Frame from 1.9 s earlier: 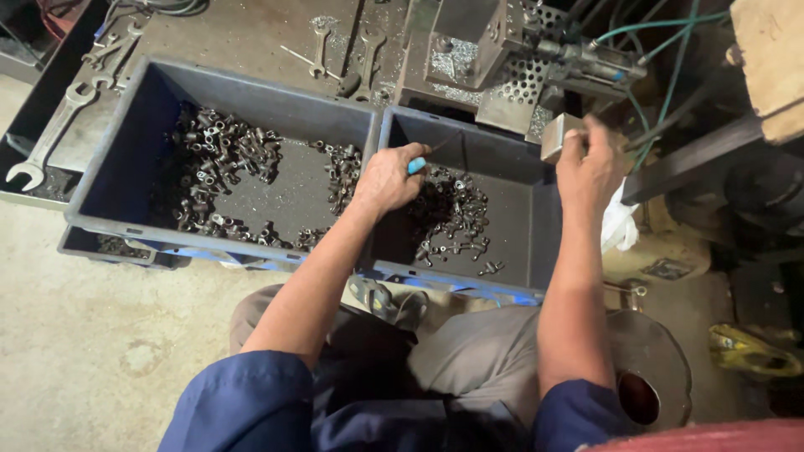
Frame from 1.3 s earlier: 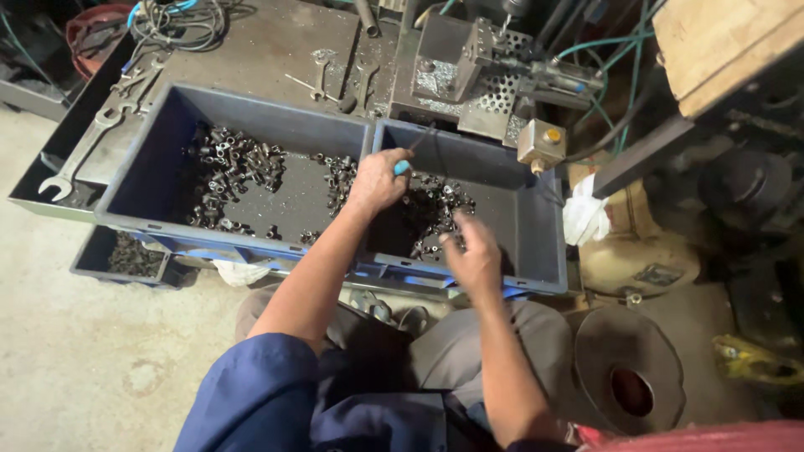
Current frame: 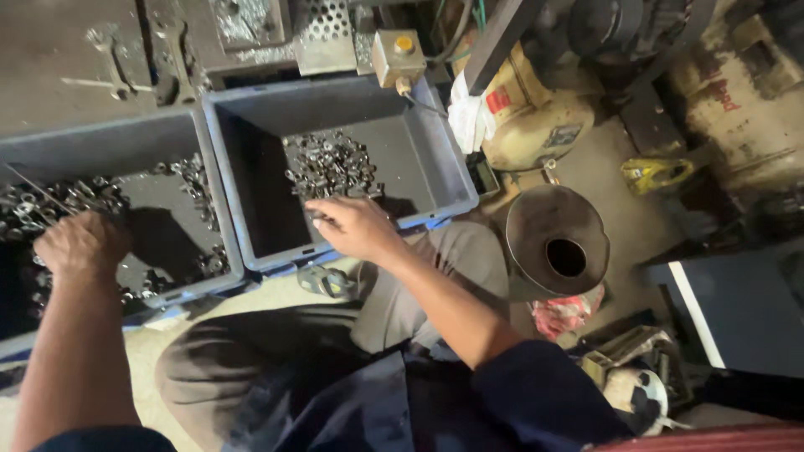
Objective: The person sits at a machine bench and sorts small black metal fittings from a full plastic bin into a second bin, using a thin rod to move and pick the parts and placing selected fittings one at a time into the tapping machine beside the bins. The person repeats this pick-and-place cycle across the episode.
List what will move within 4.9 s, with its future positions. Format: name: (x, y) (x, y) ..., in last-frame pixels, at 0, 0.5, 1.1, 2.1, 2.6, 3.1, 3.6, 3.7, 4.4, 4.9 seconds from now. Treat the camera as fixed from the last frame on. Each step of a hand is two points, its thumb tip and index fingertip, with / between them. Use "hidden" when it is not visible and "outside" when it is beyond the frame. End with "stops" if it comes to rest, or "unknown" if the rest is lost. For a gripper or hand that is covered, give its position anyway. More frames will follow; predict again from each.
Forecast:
thin metal rod with blue handle: (48, 197) (137, 186) (255, 172) (285, 158) (275, 69) outside (264, 140) (268, 134) (271, 129) (270, 126)
small black metal fitting: hidden hidden (319, 203) (366, 168) (376, 157) (365, 164) (367, 161) (368, 146) outside outside
left hand: (124, 227)/(99, 236) (139, 243)/(119, 244) (306, 195)/(277, 180) (303, 196)/(272, 149) (281, 80)/(273, 67) outside (264, 144)/(259, 128) (266, 146)/(262, 130) (272, 141)/(267, 123) (270, 141)/(266, 120)
right hand: (314, 221)/(304, 203) (307, 223)/(307, 204) (314, 220)/(318, 174) (364, 180)/(370, 154) (377, 168)/(380, 157) (367, 175)/(369, 166) (374, 162)/(373, 155) (375, 145)/(374, 139) outside (334, 15)/outside

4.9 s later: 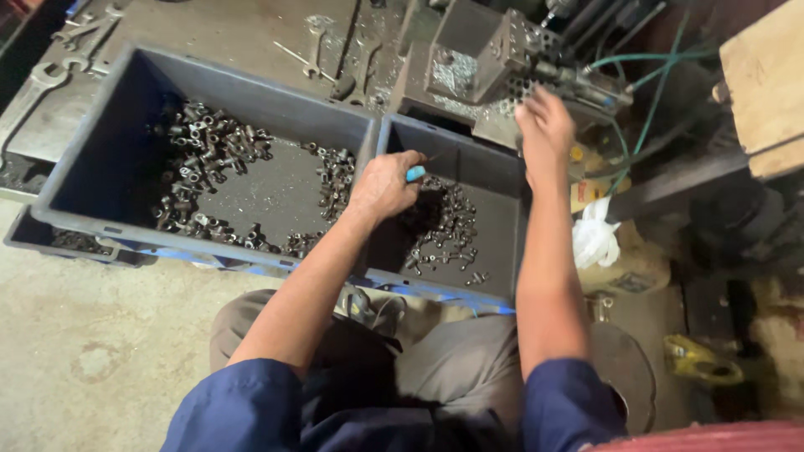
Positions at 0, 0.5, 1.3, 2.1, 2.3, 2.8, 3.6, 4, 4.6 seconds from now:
thin metal rod with blue handle: (423, 167) (422, 164) (422, 162) (293, 123) (184, 94) (173, 147) (355, 197) (419, 216) (420, 209)
small black metal fitting: hidden hidden hidden hidden hidden hidden (388, 202) (454, 233) (482, 232)
left hand: (418, 178)/(422, 160) (415, 176)/(419, 158) (415, 174)/(419, 156) (288, 137)/(292, 110) (198, 140)/(190, 137) (200, 168)/(193, 167) (367, 212)/(363, 205) (444, 232)/(444, 238) (432, 222)/(433, 193)
right hand: (522, 109)/(538, 87) (554, 158)/(578, 137) (468, 250)/(527, 198) (420, 253)/(446, 220) (421, 252)/(444, 219) (419, 253)/(434, 227) (427, 250)/(440, 223) (450, 243)/(457, 218) (477, 240)/(484, 227)

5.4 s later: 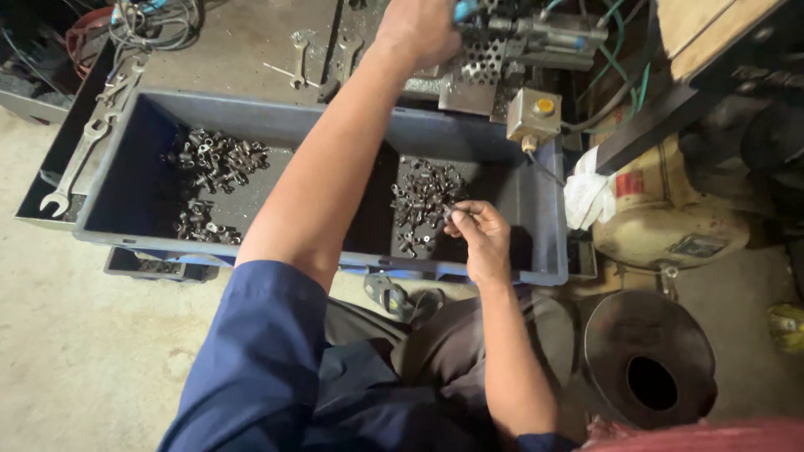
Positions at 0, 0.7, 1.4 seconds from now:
small black metal fitting: (454, 211) (465, 71) (477, 73)
right hand: (458, 215)/(458, 209) (476, 67)/(476, 67) (485, 62)/(482, 61)

